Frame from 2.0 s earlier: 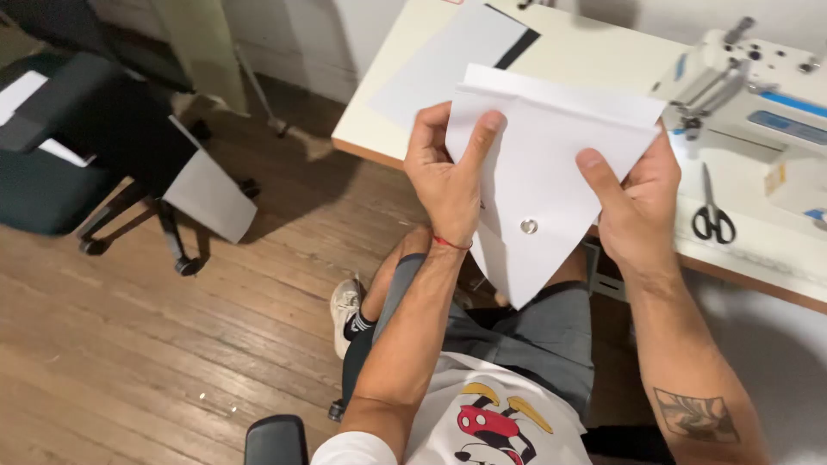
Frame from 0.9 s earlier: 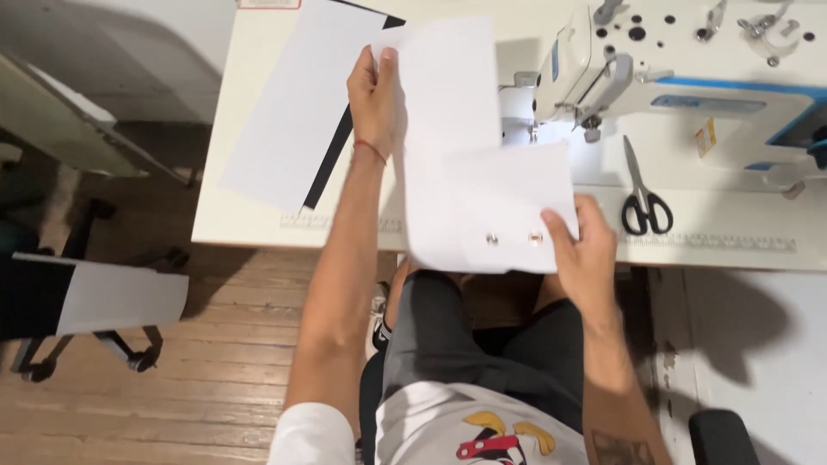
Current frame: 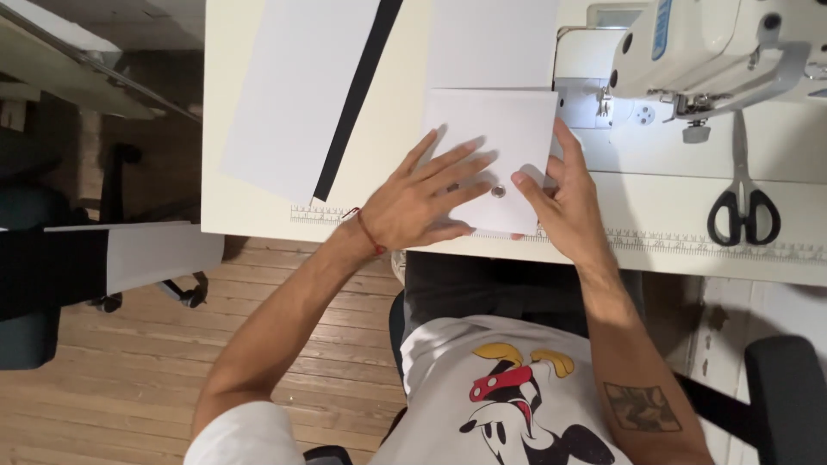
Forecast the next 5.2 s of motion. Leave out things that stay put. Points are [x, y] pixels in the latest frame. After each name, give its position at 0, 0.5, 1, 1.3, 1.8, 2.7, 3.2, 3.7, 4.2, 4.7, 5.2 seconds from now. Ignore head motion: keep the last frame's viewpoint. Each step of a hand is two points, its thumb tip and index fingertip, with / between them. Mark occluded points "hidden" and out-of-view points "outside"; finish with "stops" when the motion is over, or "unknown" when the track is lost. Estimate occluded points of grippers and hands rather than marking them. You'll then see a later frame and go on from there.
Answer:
small white fabric piece with two eyelets: [491, 161] [480, 163] [476, 163] [474, 167] [470, 169] [460, 167] [459, 166] [458, 166] [477, 180] stops
left hand: [482, 235]/[494, 186] [445, 231]/[451, 178] [428, 240]/[420, 174] [427, 234]/[413, 196] [427, 231]/[414, 208] [423, 231]/[410, 210] [419, 206]/[410, 172] [431, 155]/[433, 96] [454, 174]/[449, 114] [452, 173]/[452, 124] [452, 175]/[452, 127]
right hand: [519, 174]/[554, 121] [526, 196]/[538, 149] [525, 198]/[532, 154] [527, 197]/[530, 154] [529, 195]/[525, 155] [513, 196]/[520, 151] [513, 192]/[521, 162] [499, 205]/[515, 174] [513, 217]/[525, 180] [506, 255]/[522, 219] [515, 251]/[525, 230]

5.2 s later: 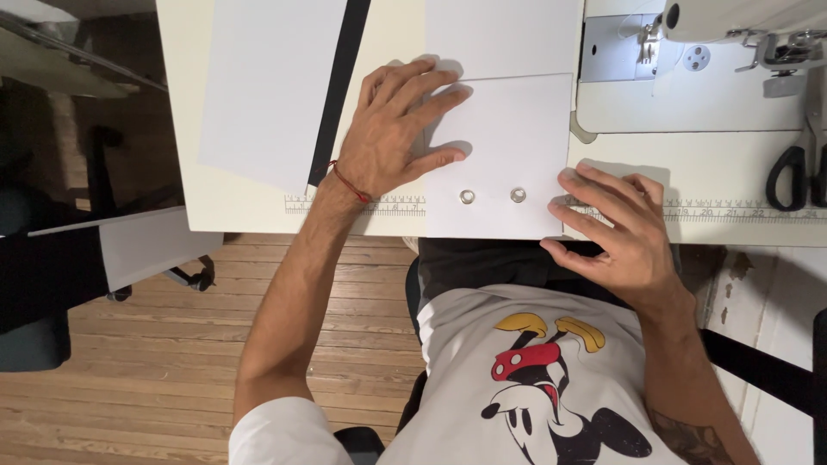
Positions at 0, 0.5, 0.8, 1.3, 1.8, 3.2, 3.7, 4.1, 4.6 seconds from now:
small white fabric piece with two eyelets: [499, 156] [499, 158] [498, 158] [499, 160] [500, 157] [571, 143] [564, 149] [572, 143] [574, 139]
long white fabric panel: [501, 46] [501, 46] [501, 46] [501, 46] [551, 12] outside outside outside outside
left hand: [468, 153]/[465, 94] [468, 157]/[465, 97] [465, 158]/[451, 69] [462, 143]/[444, 66] [551, 193]/[562, 107] [627, 164]/[639, 84] [619, 148]/[643, 61] [631, 143]/[645, 62] [635, 144]/[644, 61]
right hand: [542, 232]/[554, 210] [542, 232]/[549, 215] [542, 233]/[550, 216] [542, 237]/[548, 215] [545, 237]/[553, 214] [587, 246]/[627, 195] [588, 248]/[624, 195] [587, 247]/[631, 191] [588, 243]/[631, 193]

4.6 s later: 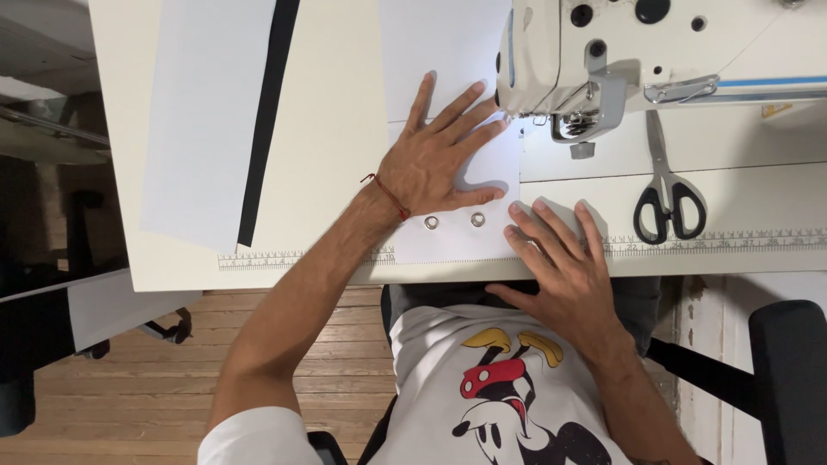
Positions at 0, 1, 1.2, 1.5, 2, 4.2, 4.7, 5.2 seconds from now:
right hand: [482, 282]/[509, 234] [482, 278]/[511, 233] [483, 279]/[513, 234] [482, 278]/[511, 234] [517, 259]/[529, 216] unknown

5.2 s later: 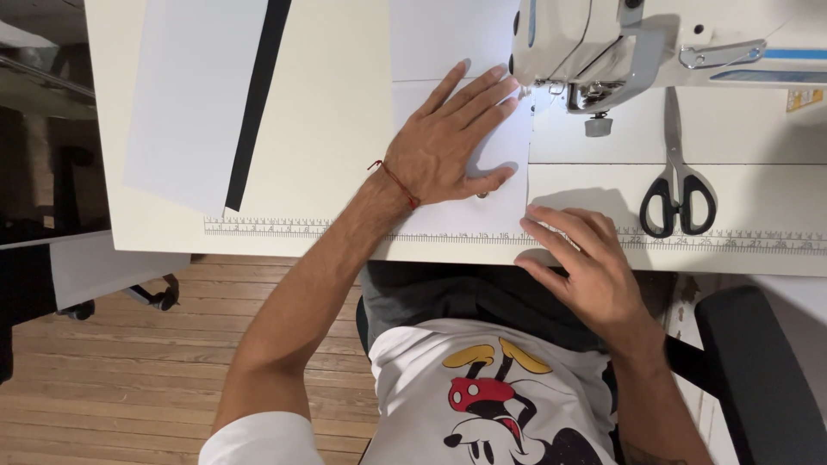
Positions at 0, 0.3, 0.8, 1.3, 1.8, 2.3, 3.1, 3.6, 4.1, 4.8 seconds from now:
small white fabric piece with two eyelets: [461, 160] [461, 158] [462, 150] [464, 133] [466, 114] [470, 95] [474, 68] [473, 51] [472, 39] [468, 23]
long white fabric panel: [455, 44] [454, 41] [455, 36] [452, 23] [449, 12] [434, 5] hidden hidden hidden hidden
left hand: [517, 165]/[518, 100] [517, 165]/[517, 98] [520, 157]/[519, 89] [520, 142]/[516, 80] [521, 123]/[512, 66] [524, 107]/[518, 48] [512, 82]/[520, 1] [523, 64]/[523, 3] [520, 101]/[500, 60] [514, 87]/[523, 23]
right hand: [519, 260]/[523, 223] [517, 260]/[516, 229] [513, 254]/[517, 222] [513, 239]/[519, 207] [512, 222]/[522, 190] [511, 204]/[526, 172] [509, 177]/[528, 143] [512, 164]/[530, 124] [515, 158]/[526, 110] [724, 149]/[768, 131]

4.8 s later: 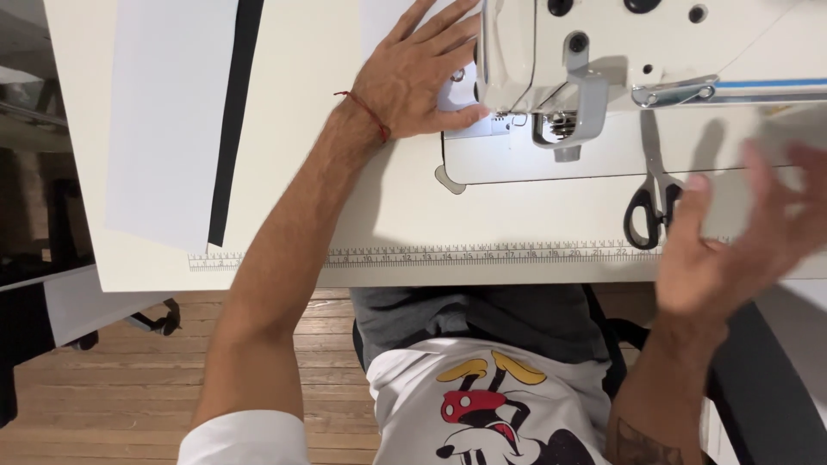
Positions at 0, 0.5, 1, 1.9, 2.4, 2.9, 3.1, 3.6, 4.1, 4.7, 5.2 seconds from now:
small white fabric piece with two eyelets: [435, 46] [436, 46] [431, 43] [410, 65] [376, 75] [353, 104] [317, 172] [266, 245] stops
long white fabric panel: hidden hidden hidden outside outside outside [312, 36] [298, 129] [333, 138] [343, 135] [335, 132]
black-handled scissors: [656, 181] [656, 181] [656, 181] [609, 238] [483, 270] [464, 158] [476, 239] [488, 276] [459, 275] [460, 253] [459, 255]
left hand: [486, 107]/[491, 42] [478, 104]/[484, 37] [477, 106]/[484, 38] [463, 81]/[468, 22] [412, 49]/[425, 49] [379, 58]/[370, 74] [360, 155]/[354, 151] [327, 213]/[316, 163] [371, 216]/[358, 211] [380, 218]/[362, 196] [363, 206]/[362, 200]

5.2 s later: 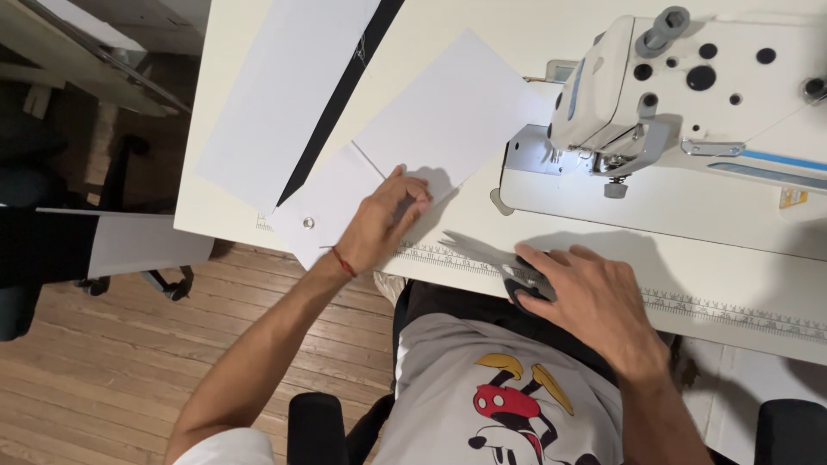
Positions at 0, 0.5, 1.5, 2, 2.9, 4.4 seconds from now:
small white fabric piece with two eyelets: [342, 214] [343, 217] [343, 220] [514, 292] [491, 251] [508, 251]
long white fabric panel: [424, 142] [426, 140] [426, 149] [414, 216] [480, 349] [505, 355]
black-handled scissors: [504, 266] [464, 238] [707, 248] [737, 260] stops
left hand: [430, 207]/[428, 203] [427, 205]/[423, 203] [260, 276]/[345, 244] [513, 295]/[496, 292] [446, 233]/[444, 244] [565, 299]/[577, 223]
right hand: [524, 299]/[523, 256] [485, 264]/[479, 224] [692, 290]/[692, 254] [487, 363]/[527, 260] [531, 304]/[533, 301] [540, 322]/[536, 334]

